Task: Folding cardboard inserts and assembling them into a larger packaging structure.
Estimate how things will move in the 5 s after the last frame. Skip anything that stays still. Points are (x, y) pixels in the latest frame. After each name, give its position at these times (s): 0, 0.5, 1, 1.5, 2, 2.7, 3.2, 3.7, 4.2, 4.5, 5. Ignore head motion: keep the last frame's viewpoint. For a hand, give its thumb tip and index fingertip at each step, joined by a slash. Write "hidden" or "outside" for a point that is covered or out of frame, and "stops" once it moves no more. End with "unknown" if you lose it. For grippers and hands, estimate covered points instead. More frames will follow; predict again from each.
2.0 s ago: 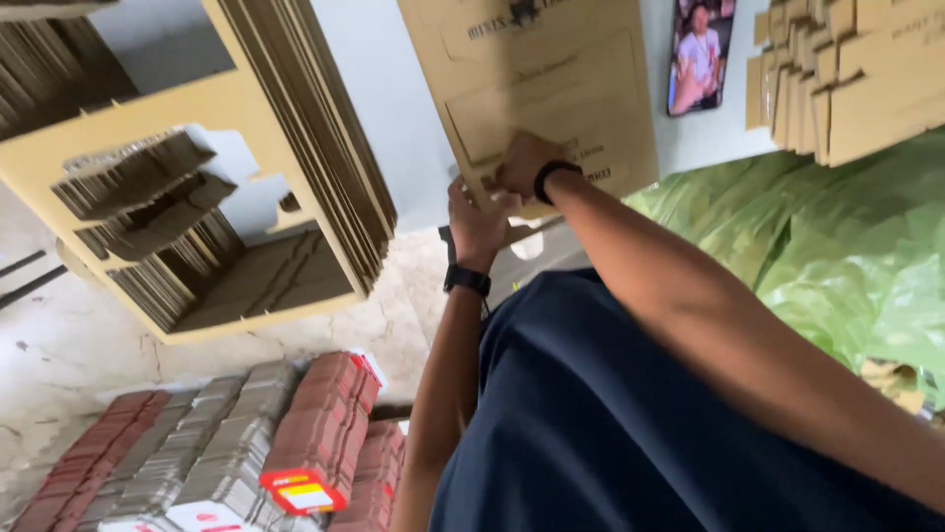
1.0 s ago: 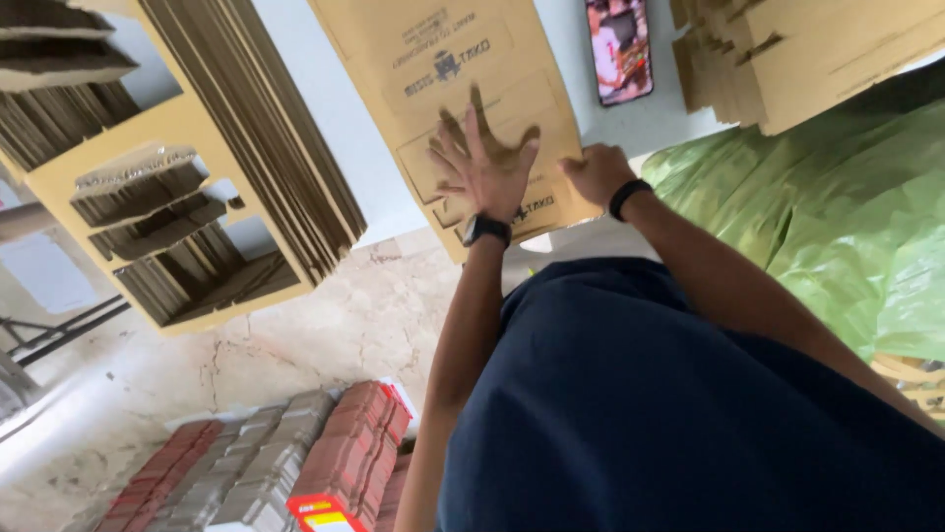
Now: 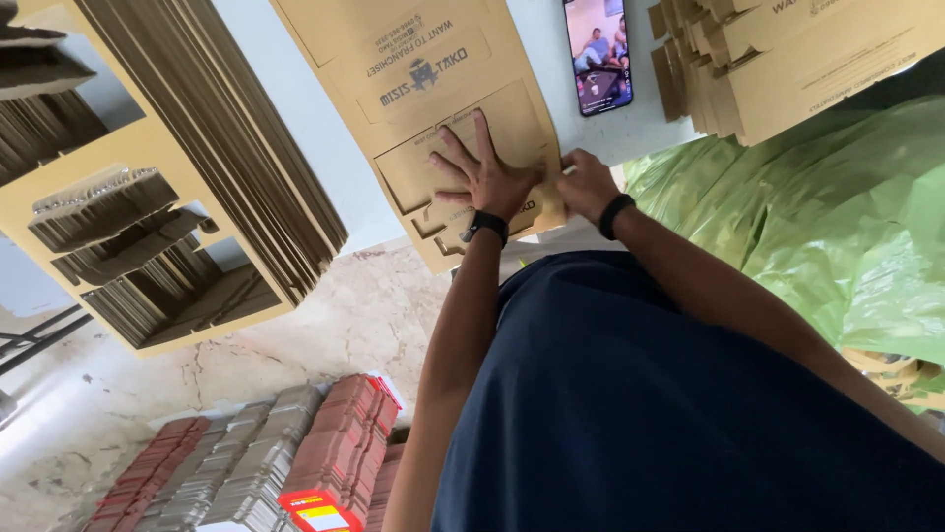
die-cut cardboard sheet frame: (437, 106) (434, 106) (440, 107) (440, 106) (440, 123) (442, 109) (437, 110) (442, 108) (435, 113) (435, 112) (420, 120)
printed cardboard insert: (467, 170) (469, 173) (471, 171) (468, 173) (466, 190) (463, 186) (462, 187) (465, 187) (457, 183) (458, 182) (506, 225)
printed cardboard insert: (411, 44) (408, 50) (415, 62) (419, 67) (423, 77) (430, 67) (426, 71) (430, 69) (416, 44) (410, 44) (392, 55)
left hand: (546, 174)/(476, 113) (542, 210)/(496, 121) (542, 203)/(496, 115) (514, 193)/(489, 122) (526, 184)/(469, 128) (523, 193)/(469, 127) (506, 199)/(466, 127) (514, 188)/(469, 125) (497, 259)/(487, 245) (481, 254)/(482, 239) (440, 160)/(434, 145)
right hand: (551, 174)/(559, 170) (547, 183)/(551, 190) (545, 173)/(547, 184) (528, 153)/(556, 165) (520, 180)/(542, 193) (513, 184)/(549, 196) (530, 156)/(539, 179) (534, 151)/(532, 168) (572, 165)/(575, 171) (525, 218)/(519, 218) (535, 237)/(548, 227)

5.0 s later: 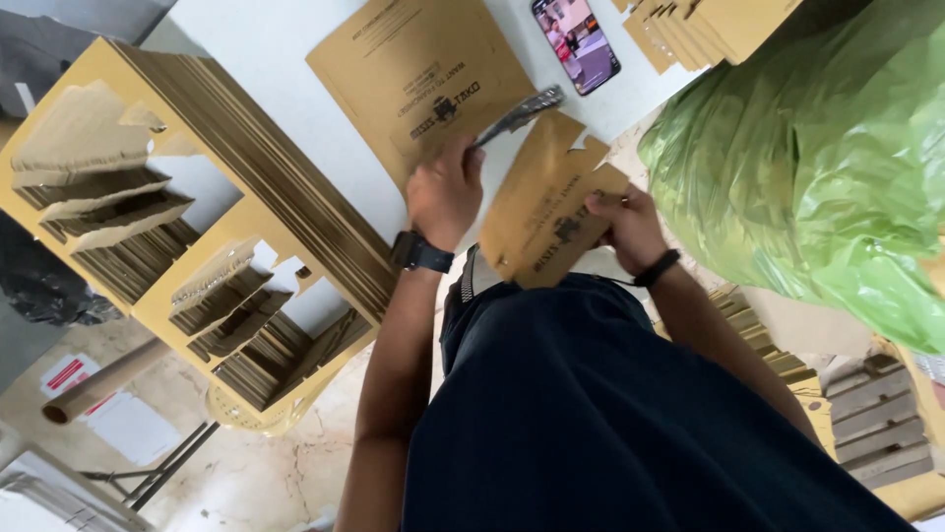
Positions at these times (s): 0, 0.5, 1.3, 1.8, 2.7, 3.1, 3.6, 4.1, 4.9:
die-cut cardboard sheet frame: (455, 126) (455, 115) (494, 76) outside (469, 129) (467, 119) (471, 113) stops
printed cardboard insert: (552, 202) (854, 5) outside stops
printed cardboard insert: (421, 81) (417, 67) (460, 24) (489, 100) (519, 182) (516, 170) stops
left hand: (480, 152)/(471, 144) (513, 197)/(505, 171) (518, 145)/(512, 147) (592, 7)/outside (349, 63)/(354, 51) (408, 191)/(420, 179) (487, 247)/(488, 248) (488, 249)/(487, 247) (490, 232)/(478, 237)
right hand: (582, 195)/(591, 187) outside (643, 67)/(618, 49) (645, 193)/(616, 133) (562, 140)/(559, 144) (559, 140)/(572, 140) (562, 133)/(573, 133) (562, 135)/(573, 132) (557, 135)/(575, 122)

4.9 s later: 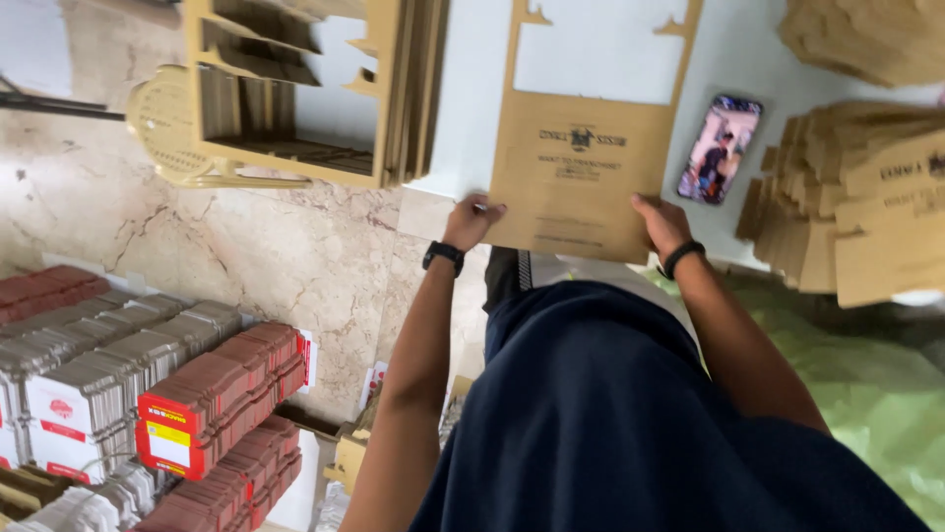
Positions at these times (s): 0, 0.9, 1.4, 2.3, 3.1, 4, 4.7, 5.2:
die-cut cardboard sheet frame: (591, 103) (559, 90) (604, 101) (577, 88) (566, 81) (582, 81) (576, 82) (586, 95)
printed cardboard insert: (573, 180) (548, 150) (592, 161) (548, 147) (538, 150) (551, 150) (551, 146) (563, 161)
left hand: (505, 206)/(492, 199) (508, 201)/(492, 187) (516, 175)/(512, 181) (467, 195)/(487, 189) (452, 193)/(474, 194) (583, 213)/(627, 142) (552, 142)/(553, 101) (525, 88)/(506, 92)

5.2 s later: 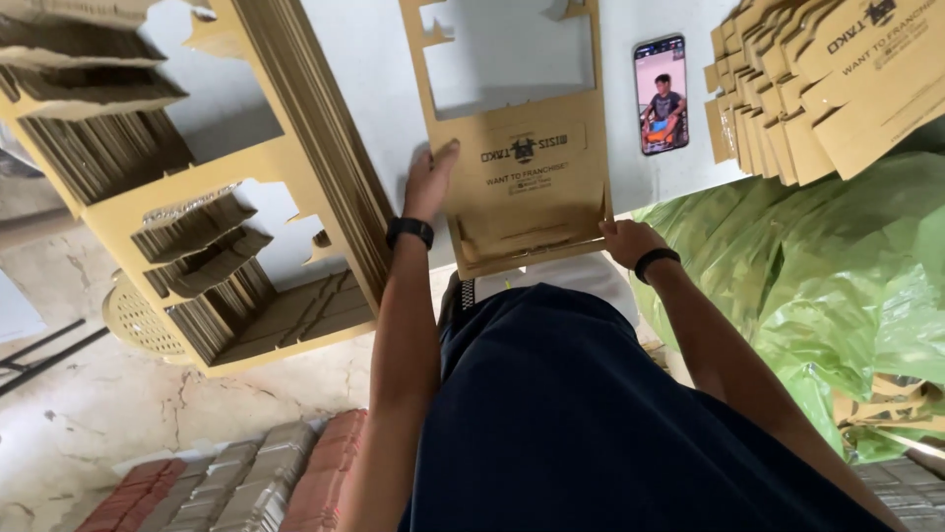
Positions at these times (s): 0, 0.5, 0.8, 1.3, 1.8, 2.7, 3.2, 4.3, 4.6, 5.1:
die-cut cardboard sheet frame: (517, 112) (522, 121) (531, 120) (599, 134) (499, 79) (516, 109) stops
printed cardboard insert: (529, 183) (537, 191) (539, 192) (596, 216) (577, 203) (537, 175) stops
left hand: (460, 146)/(440, 150) (467, 161)/(454, 167) (469, 168)/(459, 176) (483, 179)/(475, 186) (460, 175)/(461, 151) (472, 187)/(462, 198) (470, 191)/(448, 179) (496, 206)/(481, 197) (486, 198)/(468, 197) (484, 187)/(456, 166)
right hand: (601, 233)/(613, 238) (487, 172)/(511, 207) (485, 177)/(495, 192) (543, 168)/(543, 178) (491, 162)/(500, 160) (470, 201)/(495, 213) (475, 196)/(486, 202) (503, 221)/(516, 231) (502, 216)/(518, 229) (480, 163)/(491, 195)

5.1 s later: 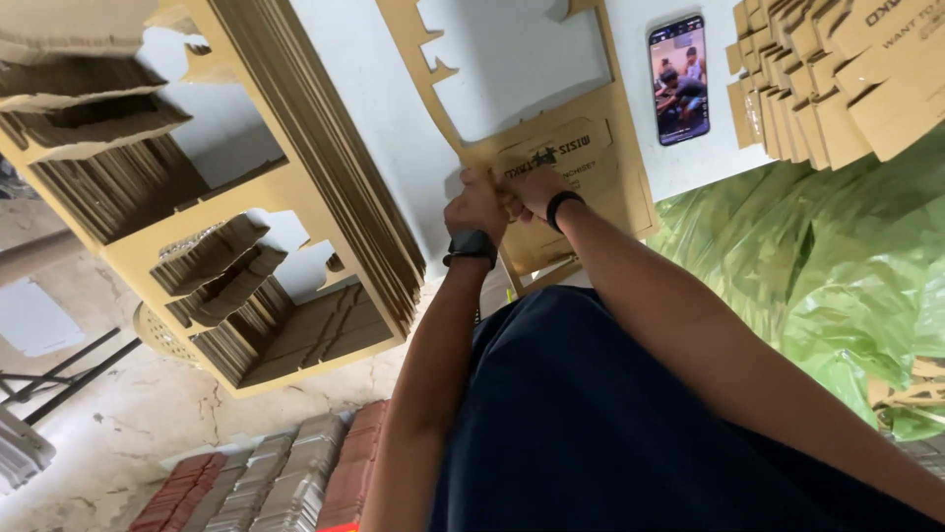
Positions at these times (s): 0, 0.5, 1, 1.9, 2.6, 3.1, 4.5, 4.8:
die-cut cardboard sheet frame: (534, 121) (556, 123) (521, 130) (527, 145) (534, 148) (521, 144) (523, 142) (516, 148)
printed cardboard insert: (561, 189) (572, 194) (541, 201) (553, 210) (554, 210) (542, 207) (547, 207) (540, 212)
left hand: (503, 205)/(474, 185) (494, 171)/(487, 157) (467, 215)/(451, 204) (586, 165)/(505, 150) (601, 157)/(501, 147) (590, 168)/(497, 149) (607, 184)/(513, 148) (597, 185)/(507, 151)
right hand: (499, 181)/(511, 213) (515, 183)/(523, 201) (607, 158)/(624, 131) (605, 150)/(609, 140) (592, 148)/(613, 145) (586, 157)/(621, 160) (607, 201)/(622, 194) (598, 205)/(611, 202)

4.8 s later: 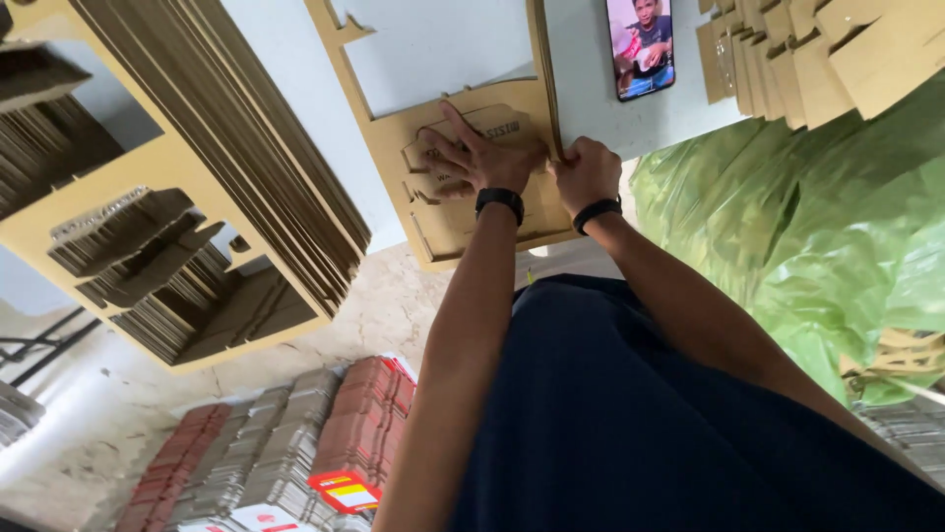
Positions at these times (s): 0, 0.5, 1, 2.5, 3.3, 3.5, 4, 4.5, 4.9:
die-cut cardboard sheet frame: (455, 100) (449, 97) (468, 101) (461, 91) (456, 98) (459, 98) (457, 94) (444, 73) (427, 68)
printed cardboard insert: (480, 174) (473, 178) (506, 197) (482, 162) (468, 176) (469, 177) (470, 183) (465, 195) (465, 195)
left hand: (543, 142)/(439, 105) (514, 141)/(440, 111) (554, 181)/(483, 105) (540, 149)/(471, 98) (520, 130)/(466, 103) (520, 129)/(466, 102) (511, 147)/(461, 106) (412, 122)/(386, 95) (386, 129)/(336, 92)
right hand: (553, 163)/(567, 159) (541, 174)/(547, 173) (573, 197)/(588, 194) (563, 147)/(564, 171) (547, 118)/(544, 131) (543, 109)/(541, 125) (544, 107)/(542, 126) (531, 79)/(514, 99) (546, 48)/(522, 90)

